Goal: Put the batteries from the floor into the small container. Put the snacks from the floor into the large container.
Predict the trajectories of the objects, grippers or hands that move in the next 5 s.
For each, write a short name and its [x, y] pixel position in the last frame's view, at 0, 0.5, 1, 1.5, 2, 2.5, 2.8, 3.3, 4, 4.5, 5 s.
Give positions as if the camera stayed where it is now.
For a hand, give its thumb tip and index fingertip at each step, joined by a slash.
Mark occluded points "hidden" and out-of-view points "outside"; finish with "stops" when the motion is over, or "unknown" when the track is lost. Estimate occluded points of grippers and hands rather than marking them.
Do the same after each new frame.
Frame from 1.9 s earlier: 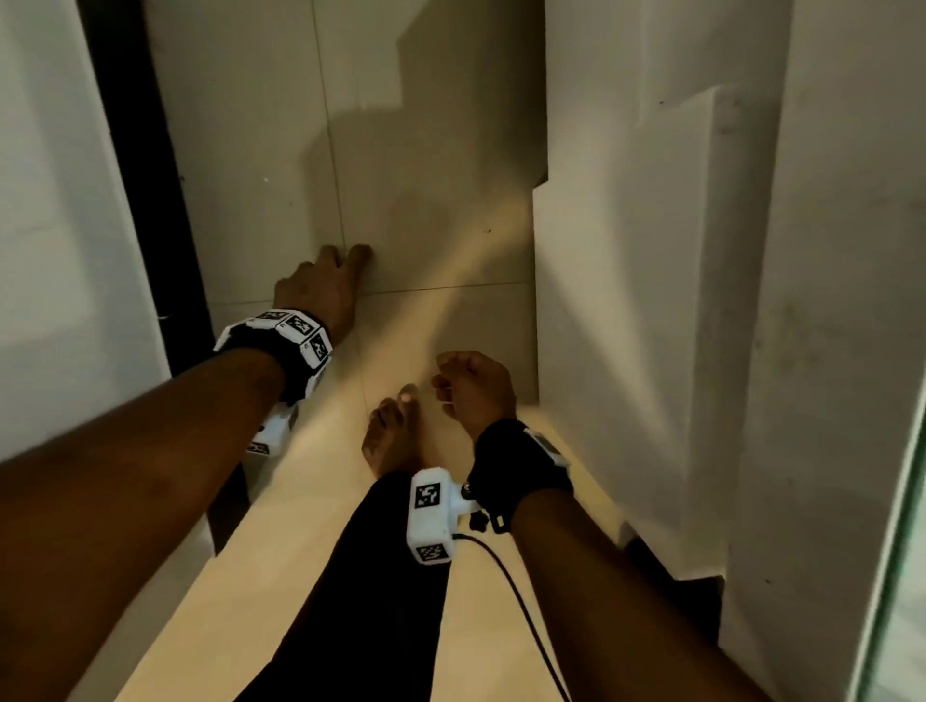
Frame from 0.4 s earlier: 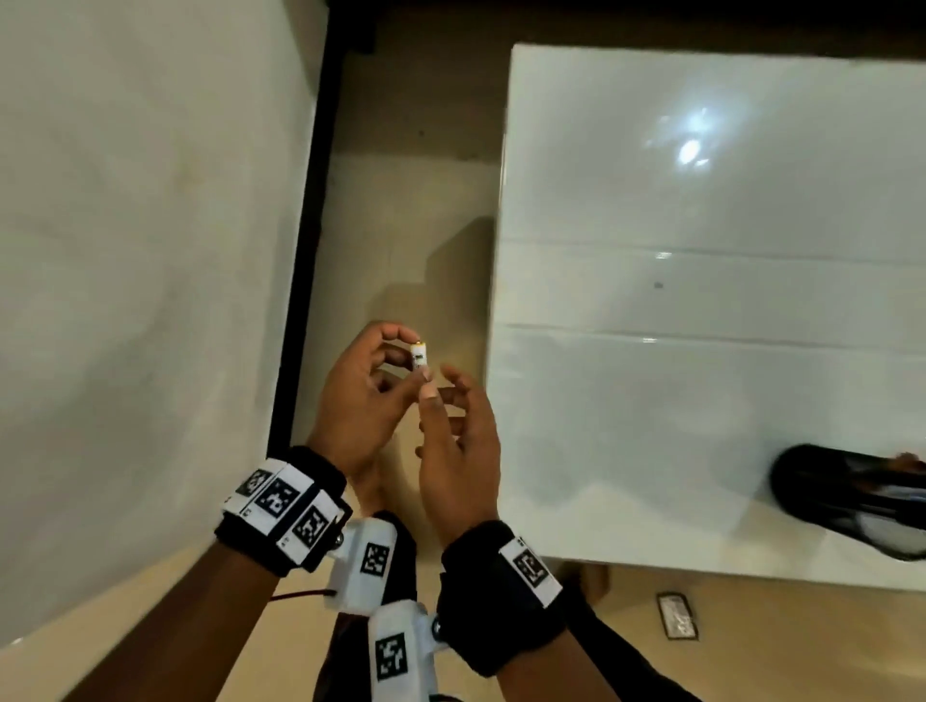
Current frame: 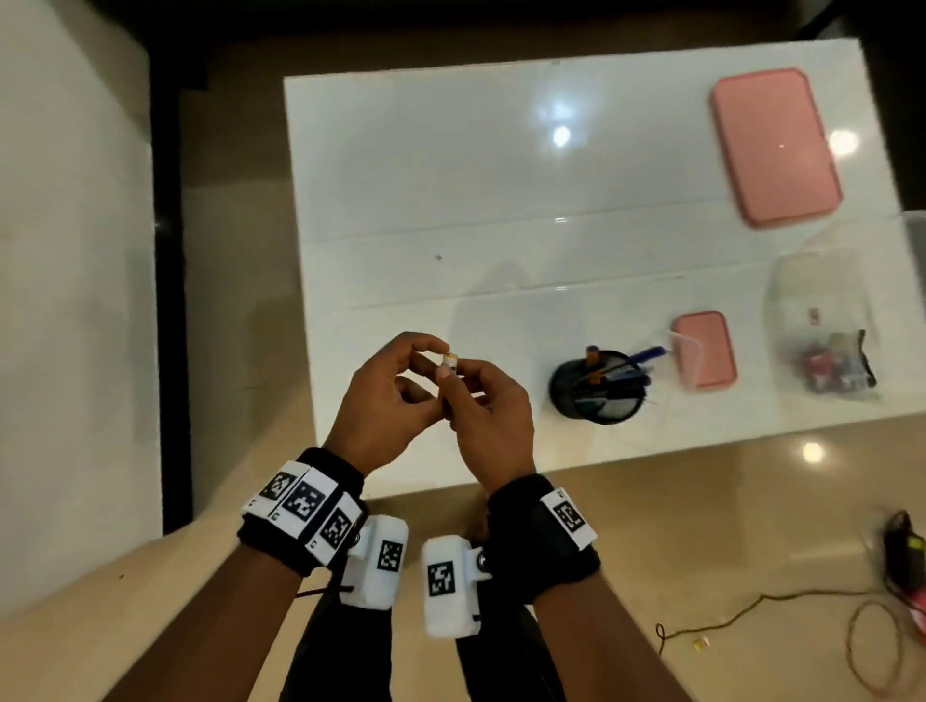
white battery: [450, 362] [627, 457] [640, 379] [644, 390] stops
teal Koflet-H sachet: [571, 536] [571, 536] [571, 536] [571, 536] [571, 536] [569, 530] [554, 535] [670, 571] [705, 542] [923, 520] outside
left hand: [457, 397]/[450, 354] [524, 459]/[520, 413] [542, 455]/[545, 401] [524, 460]/[540, 413] [556, 545]/[560, 535] [540, 520]/[540, 517] [546, 524]/[545, 514] [683, 574]/[685, 566] [718, 540]/[725, 546] outside outside
right hand: [445, 366]/[439, 368] [626, 462]/[628, 464] [646, 382]/[647, 380] [684, 436]/[678, 430] [578, 616]/[578, 617] [567, 543]/[583, 526] [571, 544]/[567, 540] [681, 597]/[682, 592] [691, 594]/[690, 594] outside outside

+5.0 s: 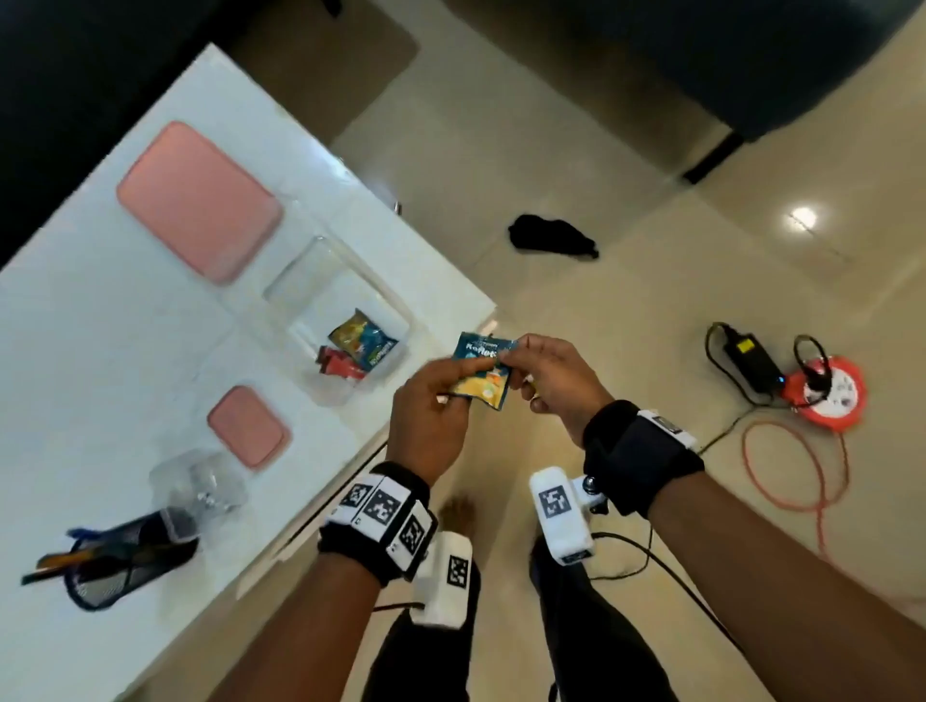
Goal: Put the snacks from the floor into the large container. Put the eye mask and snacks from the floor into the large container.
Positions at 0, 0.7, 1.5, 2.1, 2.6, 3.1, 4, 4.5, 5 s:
teal Koflet-H sachet: [482, 369] [262, 365] [329, 335] stops
black eye mask: [551, 236] [551, 236] [551, 236] [551, 236] [551, 236] [530, 228] [542, 218] [552, 145] [494, 114]
copper-colored battery: [404, 205] [404, 205] [404, 205] [404, 205] [404, 205] [404, 205] [462, 188] [497, 109] [414, 46]
left hand: [474, 393]/[494, 361] [238, 391]/[225, 357] [282, 358]/[291, 347] [465, 266]/[452, 236] [446, 211]/[399, 203] [481, 153]/[476, 154] [468, 200]/[462, 202] [502, 127]/[498, 127] [426, 72]/[421, 62]
right hand: [502, 356]/[509, 366] [336, 309]/[324, 314] [342, 261]/[338, 260] [511, 248]/[503, 253] [578, 218]/[577, 220] [526, 185]/[528, 183] [518, 183]/[518, 183] [532, 83]/[529, 73] [491, 71]/[467, 19]

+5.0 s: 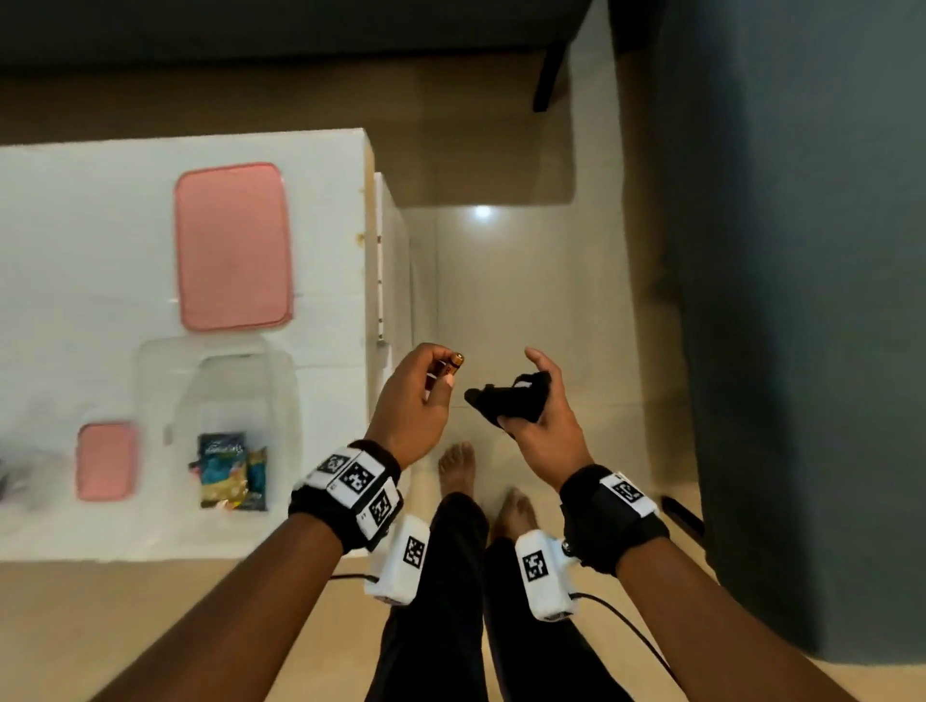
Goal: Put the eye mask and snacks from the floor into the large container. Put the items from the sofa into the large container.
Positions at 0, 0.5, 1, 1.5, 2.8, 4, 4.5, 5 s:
black eye mask: [509, 400] [285, 413] [275, 420] [220, 436] [238, 404] stops
copper-colored battery: [449, 363] [161, 486] [28, 518] outside outside [32, 485] stops
left hand: [451, 374]/[457, 360] [175, 501]/[169, 479] [39, 538]/[35, 515] outside outside outside [153, 495]/[149, 467] [208, 408]/[211, 393]
right hand: [504, 416]/[528, 353] [226, 424]/[211, 338] [186, 420]/[203, 365] [75, 445]/[74, 428] outside outside [268, 466]/[287, 402] [367, 412]/[368, 373]

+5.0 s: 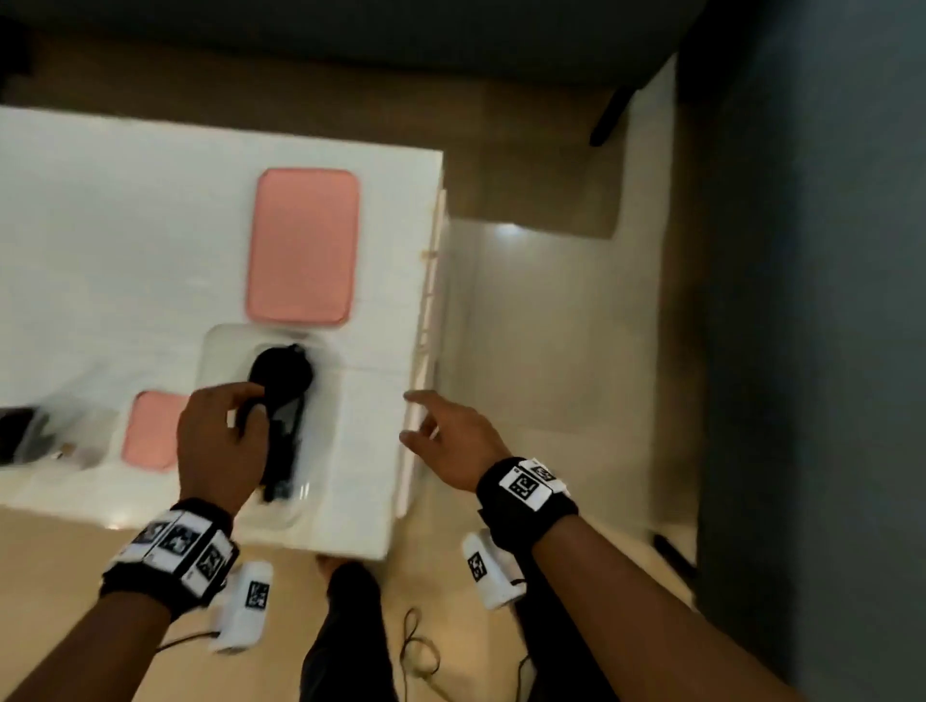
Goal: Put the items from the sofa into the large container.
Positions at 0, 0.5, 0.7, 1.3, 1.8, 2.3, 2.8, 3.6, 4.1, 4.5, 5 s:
red candy packet: hidden outside outside outside outside outside outside outside [919, 15] [709, 72] [486, 211]
small round pink jar: hidden hidden outside outside outside outside hidden hidden [872, 28] [642, 72] [414, 293]
left hand: [256, 412]/[258, 396] [738, 244]/[758, 228] [838, 184]/[850, 146] outside [918, 0]/outside outside outside outside [891, 29]/[904, 10] [655, 98]/[646, 70] [442, 287]/[413, 287]
right hand: [402, 433]/[404, 395] [869, 309]/[908, 275] [900, 257]/outside outside outside outside outside outside [891, 15]/outside [703, 51]/[676, 68] [472, 215]/[467, 216]

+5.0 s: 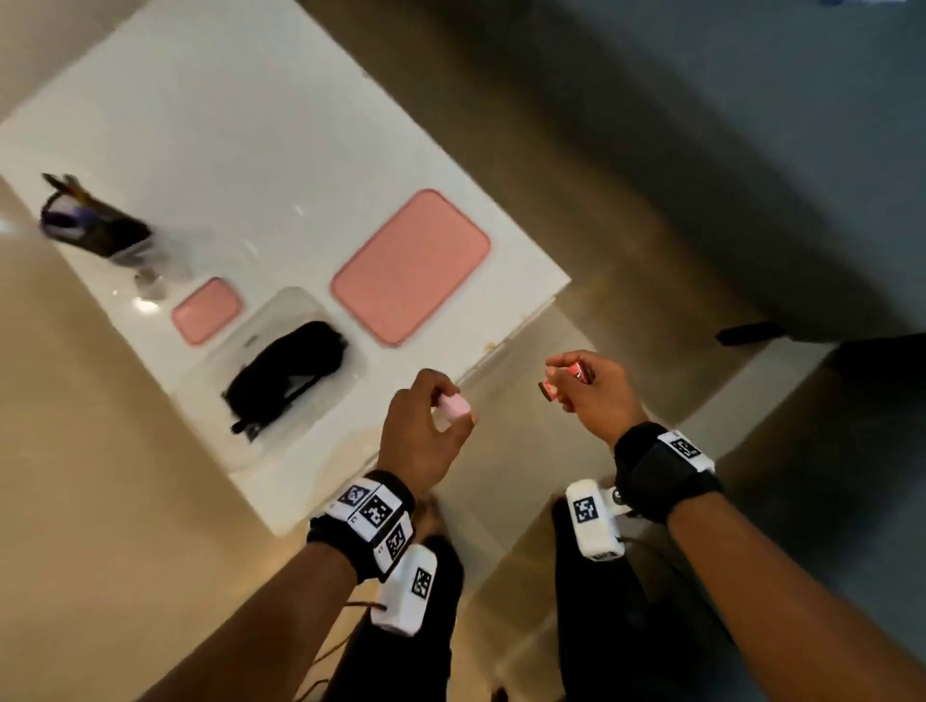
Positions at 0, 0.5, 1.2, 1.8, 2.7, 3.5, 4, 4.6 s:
red candy packet: [566, 381] [261, 384] [275, 425] [282, 417] hidden hidden hidden hidden
small round pink jar: [453, 407] [227, 429] [246, 442] hidden hidden hidden hidden hidden
left hand: [478, 418]/[458, 399] [253, 433]/[240, 408] [245, 452]/[252, 441] [290, 409]/[295, 404] outside outside outside outside
right hand: [554, 372]/[548, 371] [263, 381]/[273, 377] [280, 404]/[280, 405] [351, 369]/[348, 367] outside outside outside outside

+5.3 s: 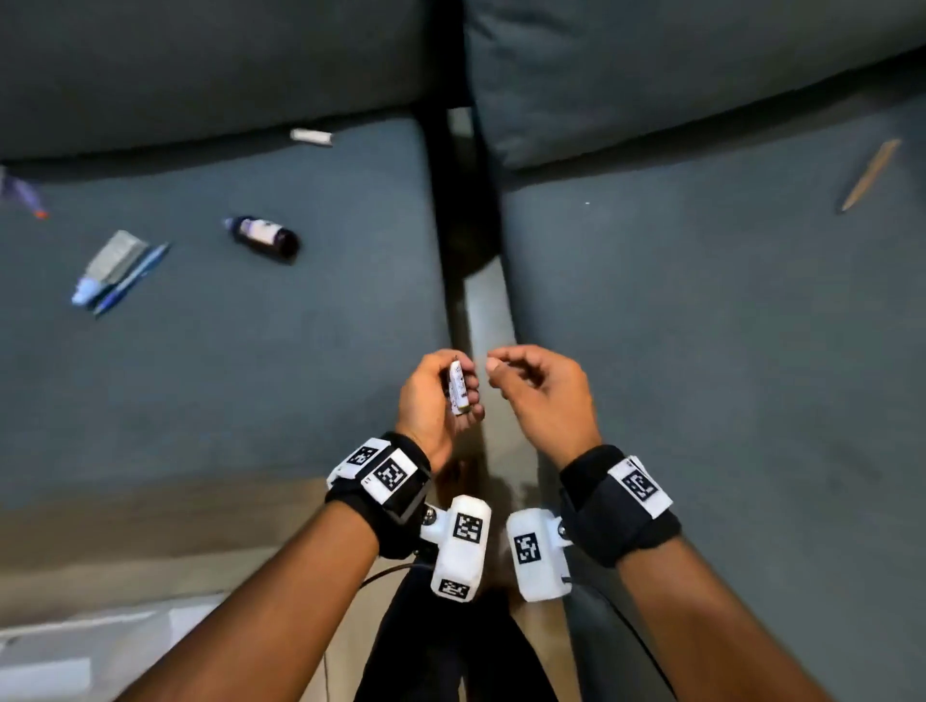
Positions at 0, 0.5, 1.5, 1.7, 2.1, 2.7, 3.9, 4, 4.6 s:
white battery: [457, 386] [166, 382] hidden hidden hidden hidden hidden hidden hidden
white battery: [311, 138] [311, 138] [120, 324] [85, 350] hidden hidden hidden hidden hidden
left hand: [459, 359]/[474, 368] [163, 343]/[173, 358] [34, 285]/[75, 283] [1, 317]/[1, 319] outside outside outside outside outside
right hand: [490, 364]/[488, 359] [313, 245]/[314, 224] [11, 279]/[25, 274] outside outside outside outside outside outside

